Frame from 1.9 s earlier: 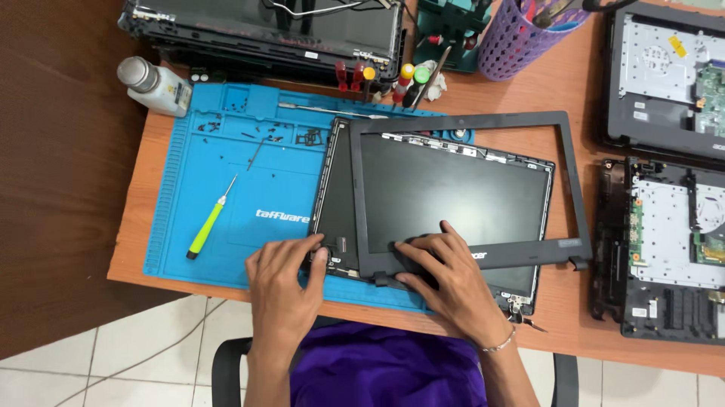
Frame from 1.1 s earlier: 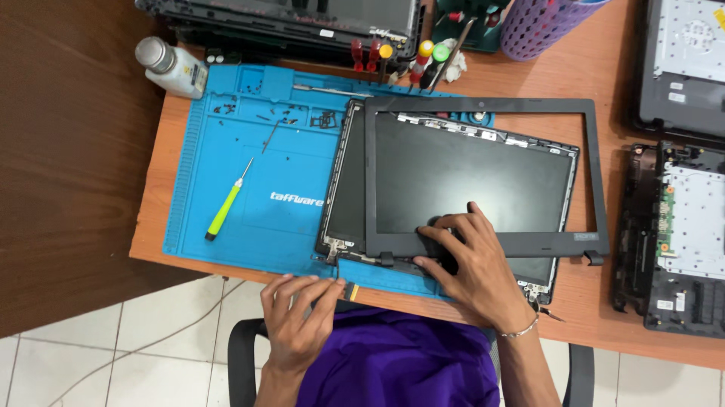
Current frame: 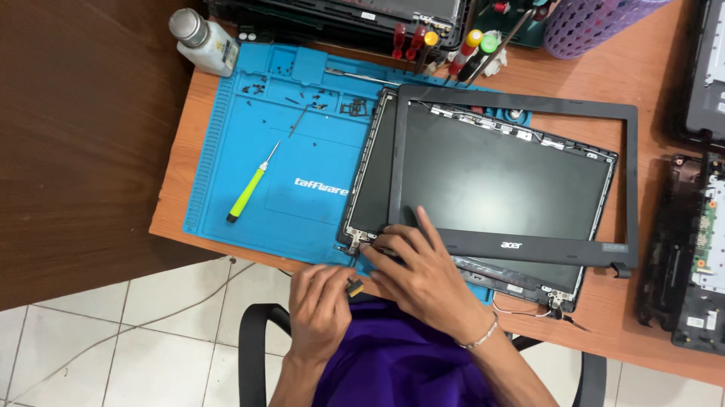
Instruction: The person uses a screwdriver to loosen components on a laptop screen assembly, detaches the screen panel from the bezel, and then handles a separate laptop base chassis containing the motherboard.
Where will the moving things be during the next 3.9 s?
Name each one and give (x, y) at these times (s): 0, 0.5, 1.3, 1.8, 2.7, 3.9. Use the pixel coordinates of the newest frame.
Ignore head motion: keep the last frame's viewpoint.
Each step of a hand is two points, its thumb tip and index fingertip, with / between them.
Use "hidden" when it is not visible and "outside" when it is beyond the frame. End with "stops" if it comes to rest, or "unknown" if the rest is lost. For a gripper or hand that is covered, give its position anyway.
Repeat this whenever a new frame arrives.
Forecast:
black Acer screen bezel: (513, 177) (513, 177) (513, 177) (512, 182) (519, 186) (486, 188)
left hand: (339, 279)/(347, 269) (351, 271)/(353, 261) (366, 285)/(362, 262) (354, 241)/(354, 232) (368, 221)/(372, 198) (345, 222)/(348, 208)
right hand: (373, 280)/(364, 250) (374, 258)/(363, 248) (400, 279)/(392, 231) (493, 264)/(497, 227) (465, 270)/(476, 241) (441, 269)/(448, 241)

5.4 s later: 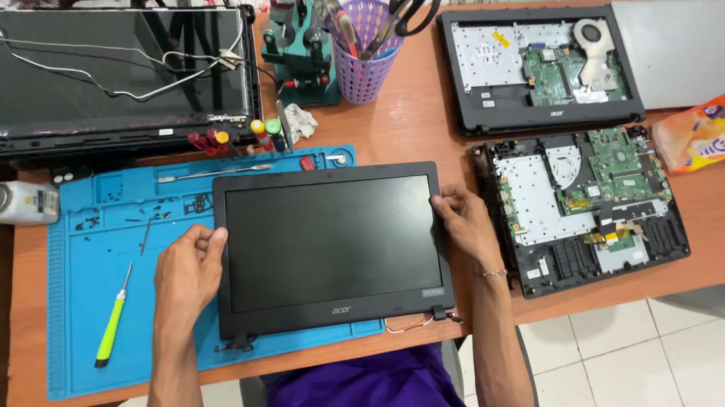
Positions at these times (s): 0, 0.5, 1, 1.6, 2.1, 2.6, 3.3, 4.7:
left hand: (221, 234)/(216, 246) (223, 236)/(219, 245) (303, 205)/(296, 198) (416, 171)/(403, 174) (431, 166)/(415, 173) (442, 168)/(428, 173) (400, 169)/(383, 179) (369, 181)/(356, 180)
right hand: (435, 199)/(438, 202) (445, 174)/(427, 181) (438, 174)/(429, 178) (441, 175)/(431, 184) (446, 172)/(437, 186) (444, 174)/(437, 188) stops

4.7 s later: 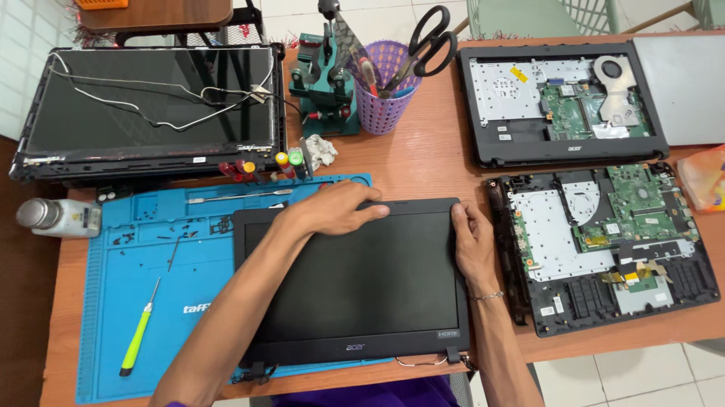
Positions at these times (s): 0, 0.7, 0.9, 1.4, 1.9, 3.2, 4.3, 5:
black Acer screen bezel: (351, 280) (349, 276) (354, 277) (356, 274) (355, 263) (361, 293) (371, 296) (379, 295)
laptop lid with LCD panel and hinges: (351, 278) (349, 274) (354, 275) (356, 272) (355, 261) (361, 291) (371, 294) (379, 293)
left hand: (384, 211)/(372, 208) (433, 200)/(418, 204) (438, 201)/(423, 205) (460, 199)/(446, 200) (450, 181)/(438, 183) (493, 385)/(490, 363) (509, 379)/(515, 365) (531, 364)/(534, 351)
right hand: (457, 207)/(448, 218) (458, 238)/(449, 232) (461, 257)/(450, 260) (466, 281)/(454, 273) (465, 310)/(456, 313) (484, 333)/(465, 327) (505, 337)/(495, 291) (506, 337)/(517, 340)

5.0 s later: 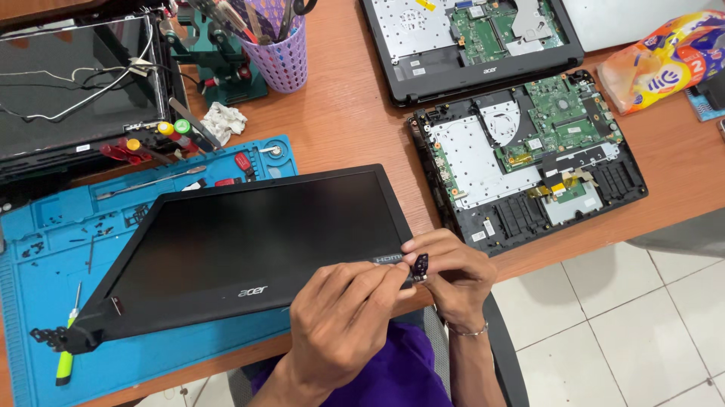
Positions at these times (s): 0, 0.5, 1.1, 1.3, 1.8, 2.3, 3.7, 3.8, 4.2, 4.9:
black Acer screen bezel: (256, 243) (250, 239) (248, 226) (245, 225) (247, 230) (250, 227) (244, 218) (243, 219) (241, 226) (241, 229)
laptop lid with LCD panel and hinges: (256, 241) (250, 236) (247, 223) (245, 222) (247, 227) (250, 224) (244, 214) (243, 215) (241, 222) (240, 226)
left hand: (404, 279)/(399, 264) (384, 277)/(391, 249) (385, 267)/(386, 245) (398, 271)/(387, 244) (382, 265)/(379, 259) (383, 261)/(376, 264) (346, 251)/(341, 239) (343, 252)/(341, 242) (343, 254)/(339, 246) (294, 271)/(284, 261)
right hand: (409, 266)/(420, 267) (411, 260)/(422, 263) (413, 241)/(417, 248) (409, 242)/(417, 247) (400, 233)/(407, 232) (402, 244)/(414, 244) (410, 246)/(417, 236) (410, 246)/(417, 235) (409, 252)/(419, 242) (417, 235)/(429, 237)

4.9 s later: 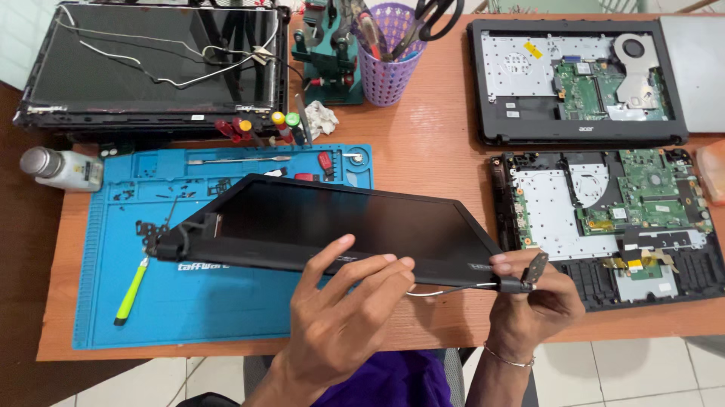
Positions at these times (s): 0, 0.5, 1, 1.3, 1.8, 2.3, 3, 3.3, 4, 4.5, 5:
black Acer screen bezel: (343, 230) (338, 229) (346, 233) (349, 232) (345, 232) (348, 231) (369, 226) (371, 227) (356, 232) (352, 232) (350, 232)
laptop lid with LCD panel and hinges: (343, 226) (338, 226) (345, 230) (349, 228) (344, 229) (347, 229) (368, 224) (371, 225) (355, 229) (352, 230) (349, 230)
left hand: (397, 285)/(402, 276) (427, 293)/(426, 281) (305, 266)/(307, 261) (289, 278)/(282, 267) (236, 267)/(205, 259) (201, 259)/(173, 252) (191, 244)/(167, 234) (195, 246)/(175, 239) (201, 257)/(177, 241) (204, 259)/(184, 235) (202, 260)/(187, 244)
right hand: (511, 276)/(518, 280) (512, 274)/(520, 280) (523, 271)/(529, 277) (527, 274)/(532, 277) (531, 265)/(536, 276) (537, 261)/(538, 265) (569, 263)/(564, 255) (570, 261)/(566, 255) (548, 266)/(547, 270) (543, 268)/(551, 268) (534, 278)/(544, 271)

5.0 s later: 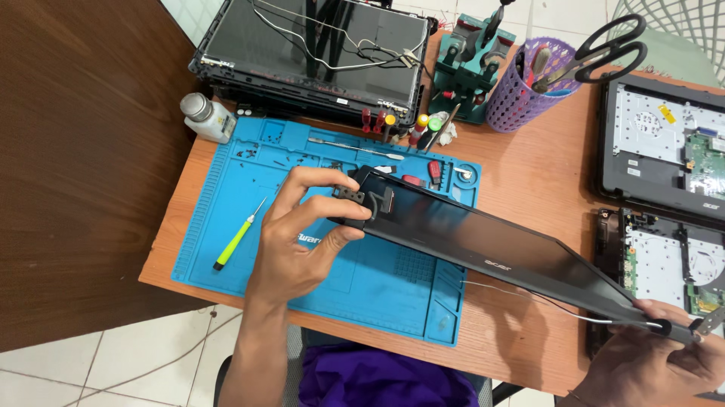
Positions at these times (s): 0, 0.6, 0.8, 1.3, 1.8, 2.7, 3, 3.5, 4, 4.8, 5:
black Acer screen bezel: (485, 242) (487, 240) (488, 239) (497, 241) (514, 249) (449, 278) (448, 278) (446, 274) (446, 271) (447, 255) (451, 261)
laptop lid with LCD panel and hinges: (485, 240) (487, 238) (488, 236) (498, 239) (515, 248) (450, 275) (449, 274) (446, 270) (446, 268) (447, 252) (452, 259)
left hand: (367, 231)/(362, 212) (377, 226)/(392, 220) (387, 232)/(393, 226) (529, 293)/(534, 277) (542, 295)/(552, 284) (463, 359)/(470, 351) (467, 367)/(468, 353) (335, 264)/(331, 262) (341, 246)/(335, 258) (338, 218)/(331, 240) (341, 223)/(333, 242)
right hand: (653, 338)/(658, 333) (668, 333)/(663, 336) (665, 331)/(660, 336) (650, 338)/(655, 336) (638, 337)/(639, 335) (564, 329)/(540, 310) (556, 328)/(534, 318) (554, 327)/(537, 320) (552, 318)/(534, 318) (552, 303)/(535, 305) (565, 283)/(547, 283)

